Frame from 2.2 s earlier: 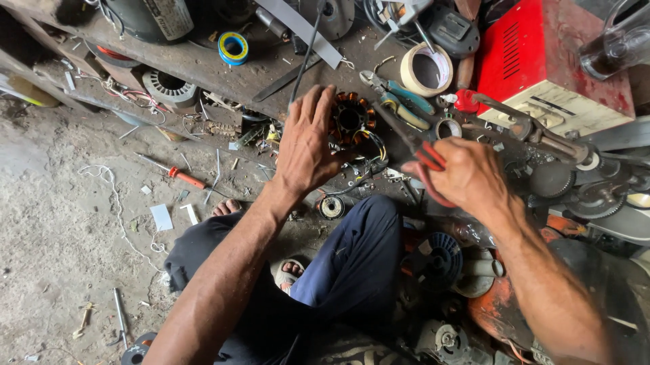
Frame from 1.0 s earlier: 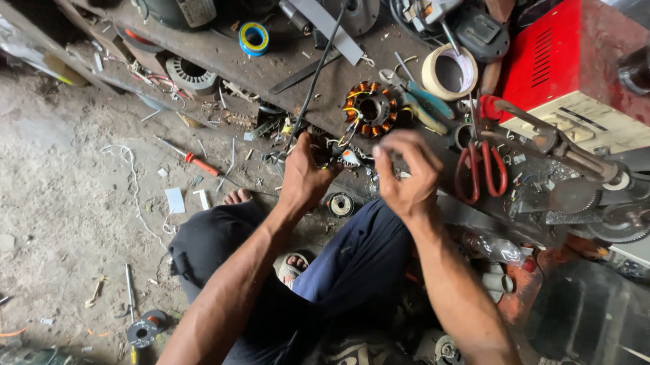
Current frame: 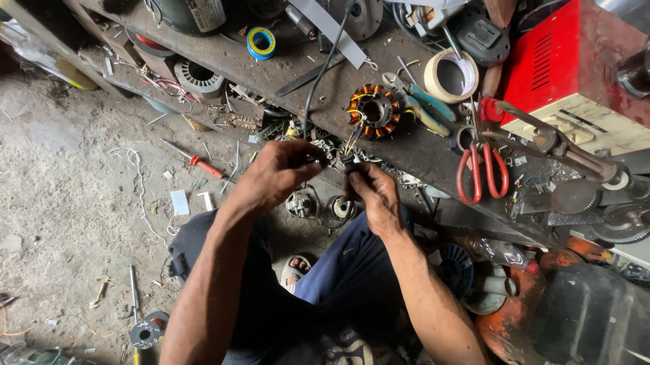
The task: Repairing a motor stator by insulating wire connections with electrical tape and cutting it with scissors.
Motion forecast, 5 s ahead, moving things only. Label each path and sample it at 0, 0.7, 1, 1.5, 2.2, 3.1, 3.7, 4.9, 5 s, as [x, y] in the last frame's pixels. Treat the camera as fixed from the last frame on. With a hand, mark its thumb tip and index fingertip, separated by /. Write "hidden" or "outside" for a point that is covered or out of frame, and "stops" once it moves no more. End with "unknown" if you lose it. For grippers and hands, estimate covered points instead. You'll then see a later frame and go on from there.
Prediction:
copper-wound motor stator: [374, 112] [374, 112] [374, 112] [367, 108] hidden [369, 93] [360, 107] [375, 100] [375, 101]
black-sleeved stator wire bundle: [347, 160] [332, 169] [339, 143] [321, 130] [318, 127] [317, 126] [321, 122] [318, 128] [318, 129]
left hand: [320, 165]/[322, 158] [351, 112]/[381, 85] [339, 142]/[345, 147] [326, 139]/[322, 131] [328, 134]/[323, 126] [321, 142]/[311, 129] [314, 136]/[317, 130] [318, 141]/[314, 129] [320, 142]/[314, 132]
right hand: [350, 174]/[346, 173] [320, 184]/[323, 180] [333, 183]/[331, 188] [352, 133]/[368, 117] [326, 127]/[335, 120] [332, 114]/[336, 123] [334, 136]/[329, 90] [325, 123]/[329, 121] [325, 125]/[330, 122]

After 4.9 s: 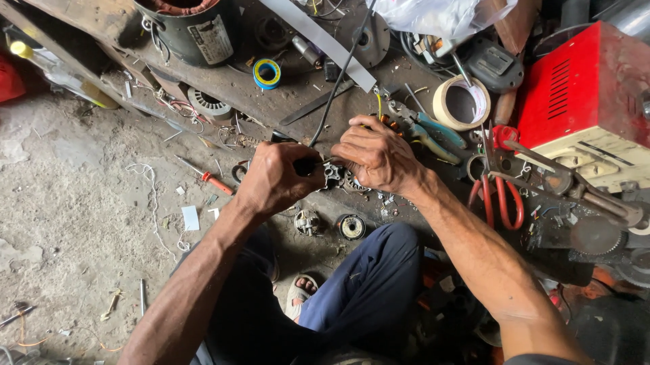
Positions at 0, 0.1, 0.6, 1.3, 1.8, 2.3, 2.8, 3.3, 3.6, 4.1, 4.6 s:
red-handled scissors: [493, 180] [493, 180] [493, 180] [493, 180] [493, 180] [493, 180] [497, 188] [502, 186] stops
copper-wound motor stator: [384, 132] [384, 132] [372, 141] [369, 141] [367, 140] [374, 141] stops
black electrical tape roll: [478, 167] [478, 167] [478, 167] [478, 167] [478, 167] [478, 167] [478, 167] [492, 163] [344, 207] [328, 186] [329, 188]
black-sleeved stator wire bundle: [324, 160] [324, 161] [336, 158] [337, 156] [330, 158] [348, 158] [342, 151] [324, 161] [319, 163] stops
left hand: [323, 175]/[320, 162] [325, 176]/[320, 164] [330, 166]/[326, 179] [331, 158]/[326, 174] [331, 165]/[336, 158] [334, 161]/[333, 181] [342, 152]/[335, 171] [328, 184]/[327, 160] [319, 169]/[316, 158] [319, 172]/[312, 153] [319, 177]/[318, 157]
right hand: [331, 155]/[337, 152] [331, 157]/[337, 152] [349, 159]/[346, 141] [347, 148]/[345, 142] [343, 155]/[345, 150] [351, 155]/[355, 136] [495, 212]/[507, 195] [468, 172]/[477, 167] [343, 210]/[344, 203] [326, 182]/[323, 174] [331, 184]/[328, 175]

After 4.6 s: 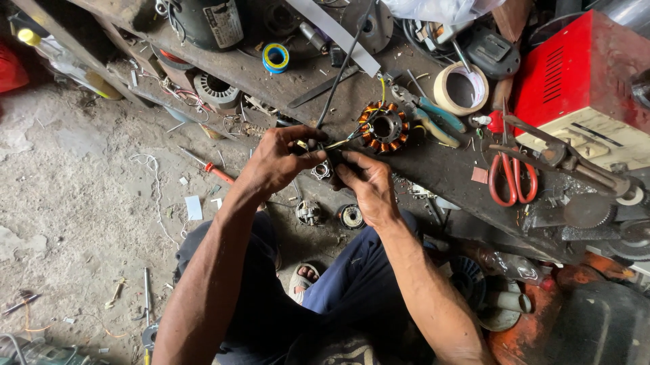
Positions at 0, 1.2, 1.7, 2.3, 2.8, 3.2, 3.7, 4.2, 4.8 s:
black electrical tape roll: [336, 168] [335, 167] [322, 128] [332, 161] [335, 167] [329, 172] [322, 140] [336, 165] [333, 140]
black-sleeved stator wire bundle: [325, 146] [321, 141] [316, 147] [327, 147] [330, 146] [321, 149] [314, 153] [325, 147] [321, 152]
left hand: [327, 156]/[325, 138] [321, 149]/[325, 135] [324, 156]/[312, 137] [332, 164]/[334, 142] [324, 152]/[324, 145] [315, 155]/[317, 145] [321, 165]/[319, 149] [322, 152]/[319, 143] [326, 167]/[328, 152]
right hand: [337, 167]/[334, 158] [340, 181]/[341, 168] [330, 109]/[335, 112] [323, 163]/[322, 163] [329, 171]/[326, 166] [331, 189]/[345, 173] [356, 142]/[361, 145] [341, 171]/[340, 164] [328, 113]/[343, 115]

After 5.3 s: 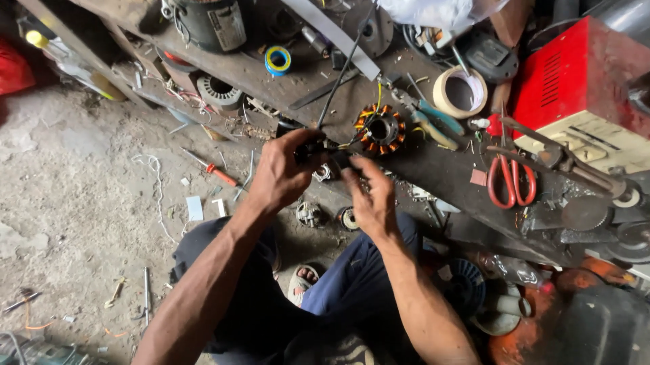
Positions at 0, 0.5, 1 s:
black electrical tape roll: [341, 164] [330, 137] [337, 163]
black-sleeved stator wire bundle: [329, 146] [320, 156] [331, 145]
left hand: [330, 158]/[329, 140] [332, 162]/[326, 155] [326, 158]/[326, 150]
right hand: [343, 172]/[344, 160] [354, 116]/[360, 123] [322, 165]/[326, 161]

